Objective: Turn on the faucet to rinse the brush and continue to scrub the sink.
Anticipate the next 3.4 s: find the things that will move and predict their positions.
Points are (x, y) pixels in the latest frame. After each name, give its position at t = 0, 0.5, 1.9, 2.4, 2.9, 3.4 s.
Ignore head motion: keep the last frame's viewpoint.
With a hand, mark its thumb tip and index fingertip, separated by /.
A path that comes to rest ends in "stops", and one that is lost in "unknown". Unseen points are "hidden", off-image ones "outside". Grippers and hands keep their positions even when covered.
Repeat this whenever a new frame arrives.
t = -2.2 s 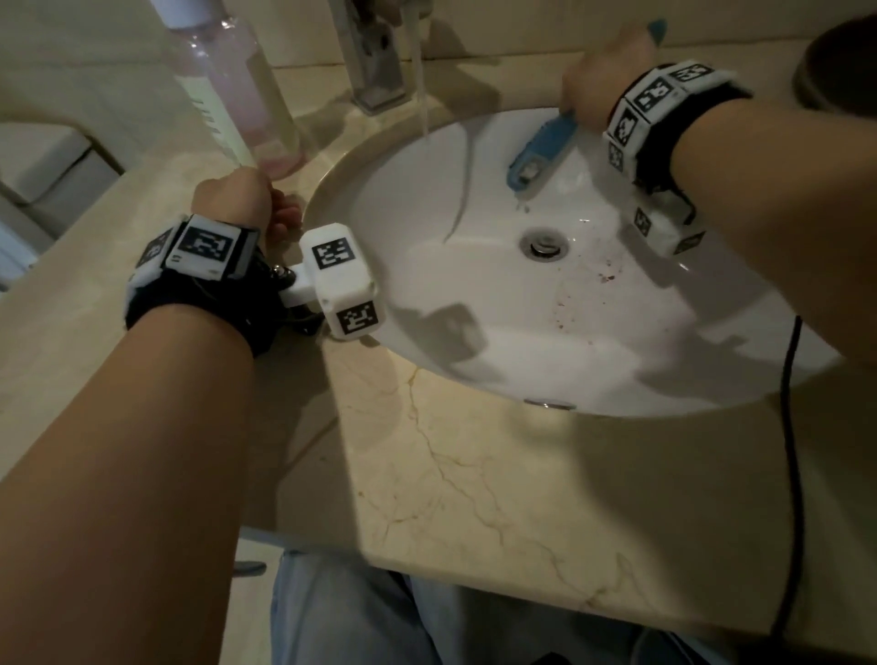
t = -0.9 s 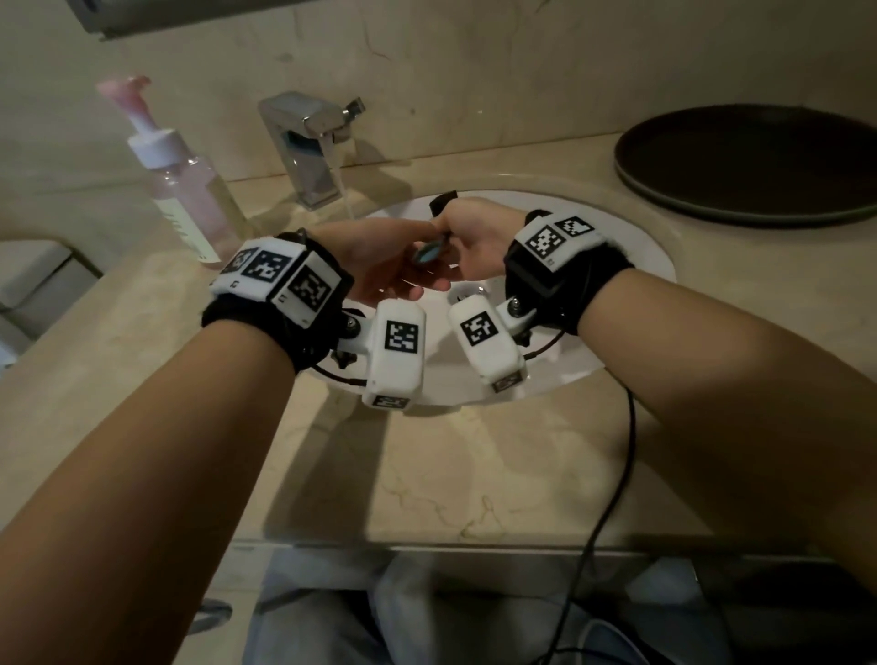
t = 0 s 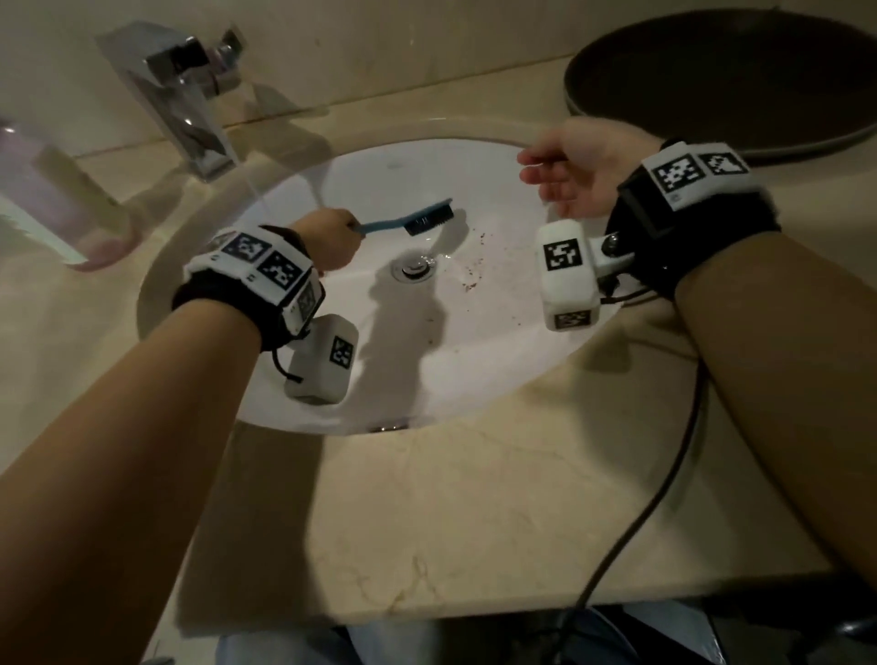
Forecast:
blue scrub brush: (384, 225) (448, 254) (430, 248) (476, 281) (444, 234) (442, 227)
left hand: (354, 231)/(354, 237) (426, 253)/(413, 260) (413, 235)/(402, 248) (444, 270)/(435, 289) (414, 229)/(405, 244) (411, 227)/(399, 230)
right hand: (529, 160)/(522, 165) (521, 162)/(519, 165) (602, 135)/(613, 139) (597, 154)/(607, 152) stops

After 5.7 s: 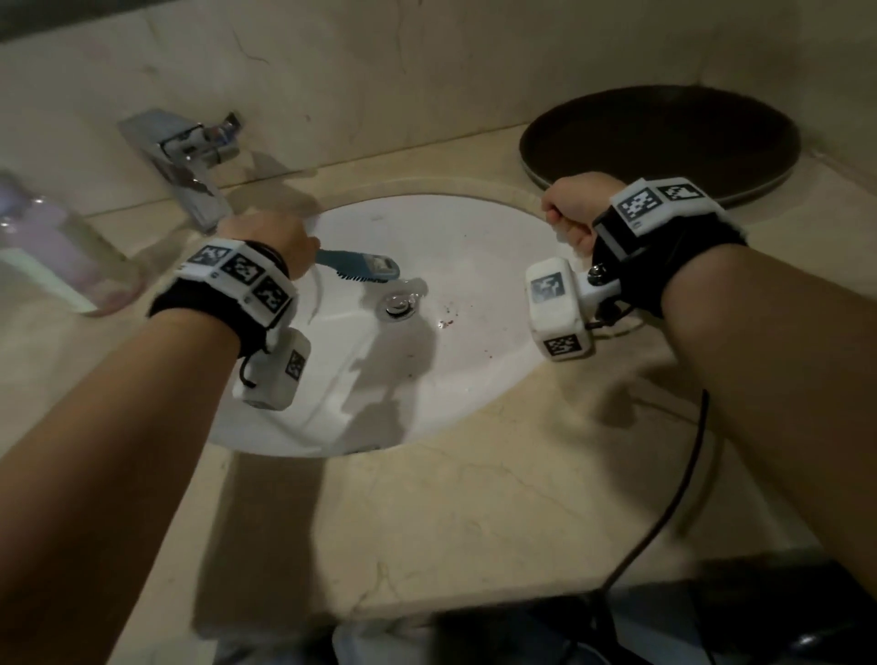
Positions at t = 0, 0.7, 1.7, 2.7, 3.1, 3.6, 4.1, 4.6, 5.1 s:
blue scrub brush: (332, 259) (219, 249) (251, 244) (453, 190) (407, 209) (384, 242) (358, 278) (248, 265) (259, 243)
left hand: (312, 236)/(288, 252) (180, 240)/(167, 241) (216, 228)/(199, 228) (428, 154)/(430, 155) (385, 176)/(385, 175) unknown
right hand: (540, 204)/(544, 201) (533, 214)/(540, 229) (533, 215)/(539, 231) (539, 214)/(540, 224) (539, 213)/(542, 221) (538, 211)/(541, 221) (539, 212)/(542, 225) stops

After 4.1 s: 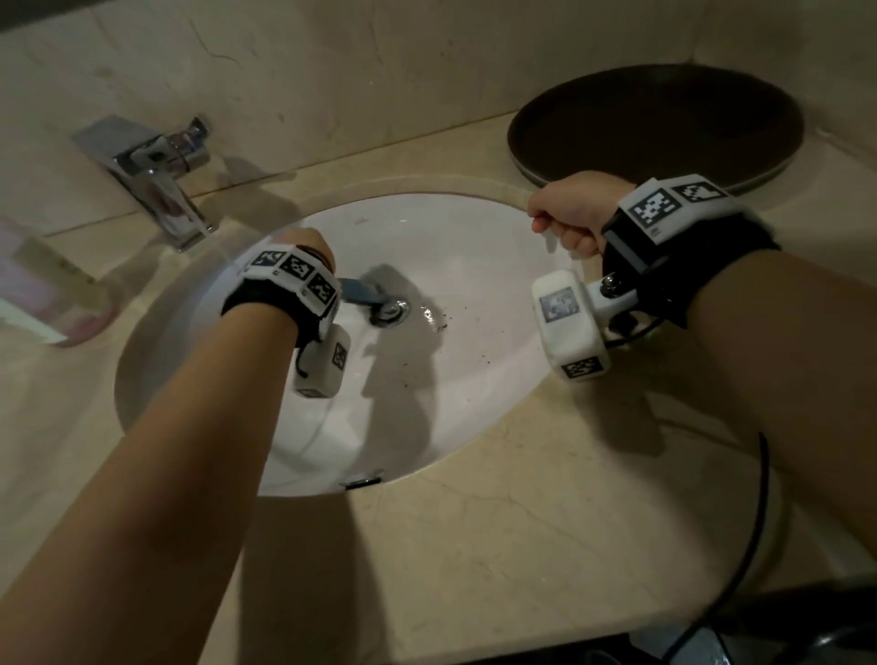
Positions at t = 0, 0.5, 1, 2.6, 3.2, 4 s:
blue scrub brush: (345, 288) (226, 282) (235, 258) (376, 315) (393, 333) (367, 325)
left hand: (318, 300)/(310, 287) (197, 259)/(172, 260) (203, 229)/(182, 241) (352, 321)/(357, 335) (362, 338)/(367, 350) (350, 335)/(353, 348)

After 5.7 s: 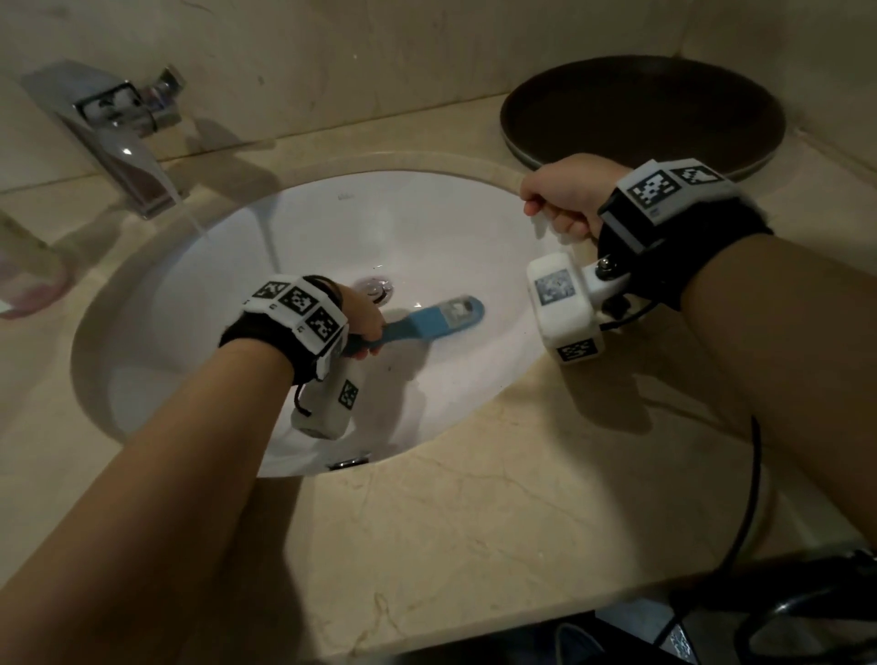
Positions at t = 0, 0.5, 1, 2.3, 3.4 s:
blue scrub brush: (399, 329) (391, 339) (356, 315) (371, 284) (389, 206)
left hand: (367, 337)/(369, 351) (363, 327)/(364, 344) (338, 324)/(334, 327) (349, 308)/(333, 310) (360, 201)/(367, 198)

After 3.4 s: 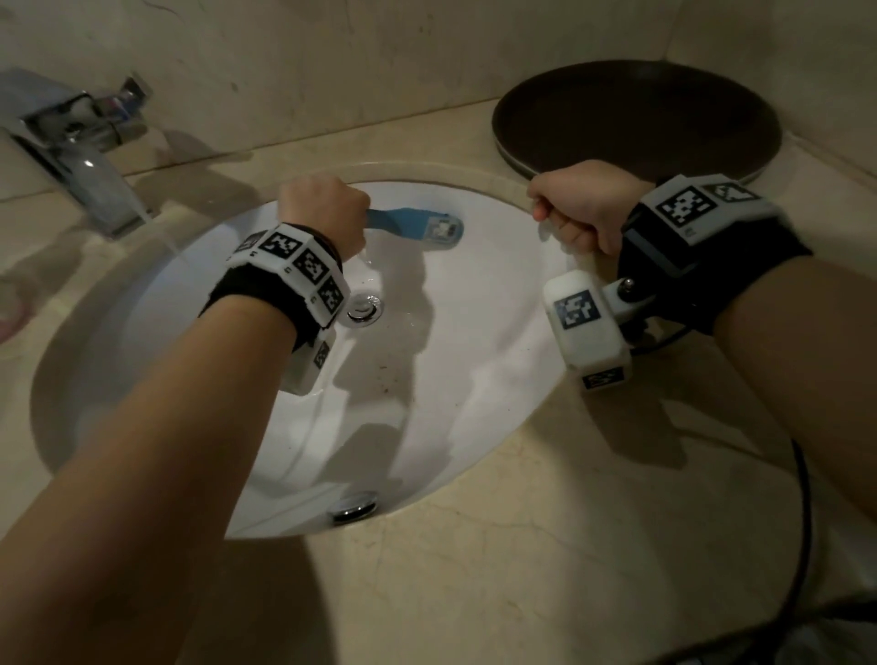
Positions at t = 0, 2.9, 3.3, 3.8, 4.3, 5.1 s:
blue scrub brush: (380, 219) (212, 273) (380, 315) (370, 303) (350, 300) (330, 345)
left hand: (349, 215)/(356, 211) (174, 282)/(152, 289) (365, 319)/(364, 331) (349, 314)/(359, 332) (325, 301)/(330, 316) (301, 347)/(303, 366)

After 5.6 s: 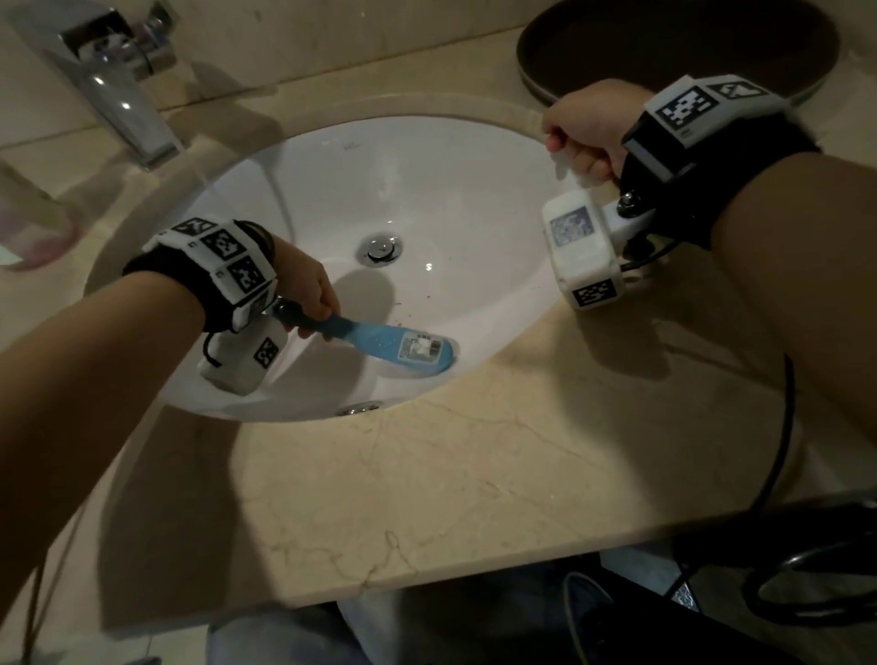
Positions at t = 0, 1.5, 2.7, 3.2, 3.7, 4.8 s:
blue scrub brush: (349, 330) (334, 318) (415, 247) (346, 257) (223, 209) (321, 302)
left hand: (317, 313)/(326, 335) (306, 294)/(320, 314) (391, 240)/(392, 262) (339, 255)/(326, 277) (205, 221)/(189, 234) (289, 278)/(304, 294)

